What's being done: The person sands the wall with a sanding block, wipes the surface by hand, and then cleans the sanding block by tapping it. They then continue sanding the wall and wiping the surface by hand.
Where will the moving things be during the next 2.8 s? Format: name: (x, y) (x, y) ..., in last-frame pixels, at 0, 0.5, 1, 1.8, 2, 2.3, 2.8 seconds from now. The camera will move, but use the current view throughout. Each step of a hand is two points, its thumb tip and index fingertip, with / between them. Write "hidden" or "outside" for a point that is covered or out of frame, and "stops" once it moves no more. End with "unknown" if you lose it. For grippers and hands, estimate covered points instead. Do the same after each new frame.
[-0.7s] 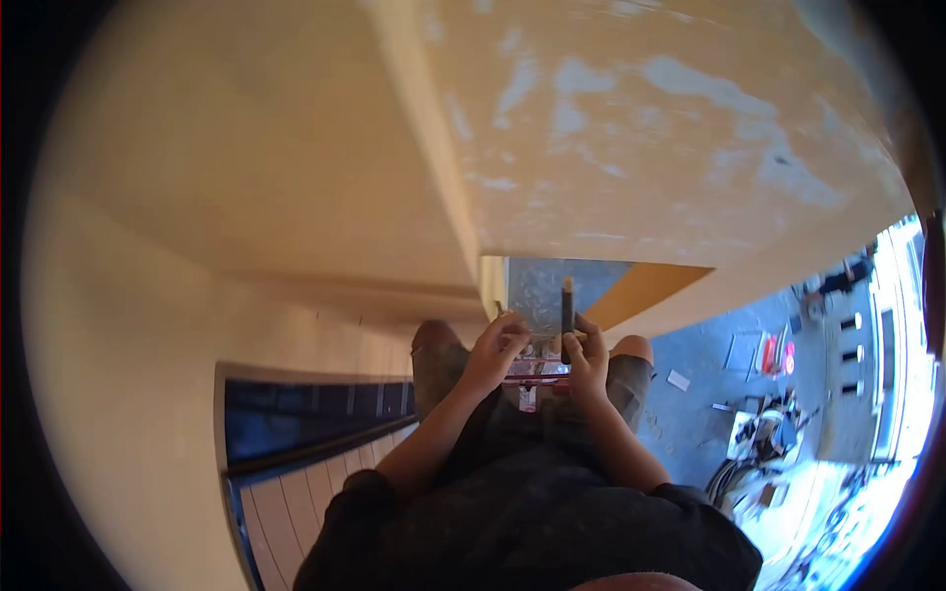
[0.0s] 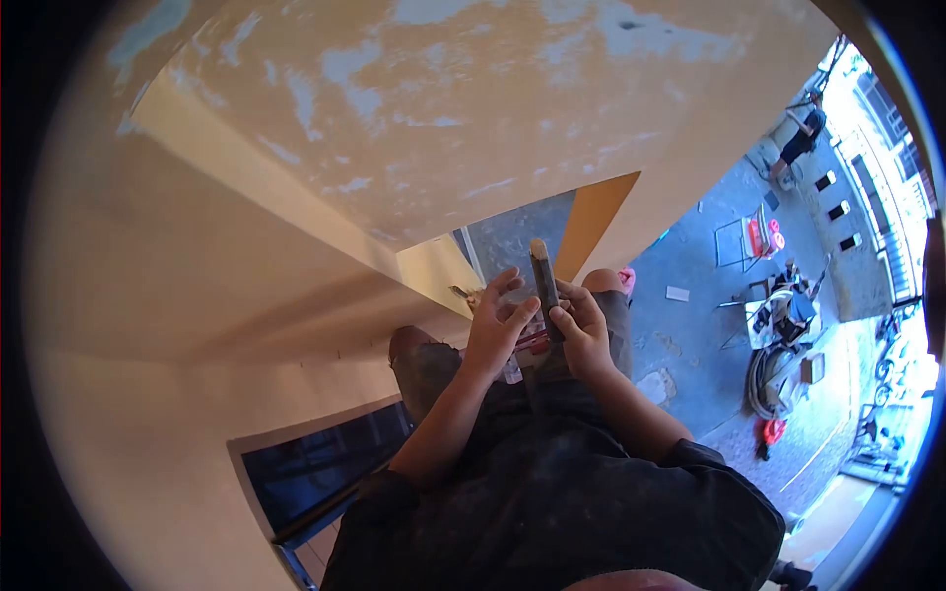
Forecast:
sanding block wrapped in dark sandpaper: (547, 290) (565, 284) (533, 286) (524, 290) (531, 289) (507, 289) (454, 308)
left hand: (533, 299)/(515, 270) (556, 302)/(537, 276) (522, 304)/(508, 277) (529, 305)/(516, 280) (531, 292)/(509, 260) (499, 292)/(454, 253) (463, 319)/(427, 279)
right hand: (553, 309)/(552, 283) (569, 312)/(569, 286) (539, 311)/(538, 282) (537, 320)/(536, 286) (549, 323)/(546, 282) (532, 338)/(531, 296) (495, 347)/(489, 309)

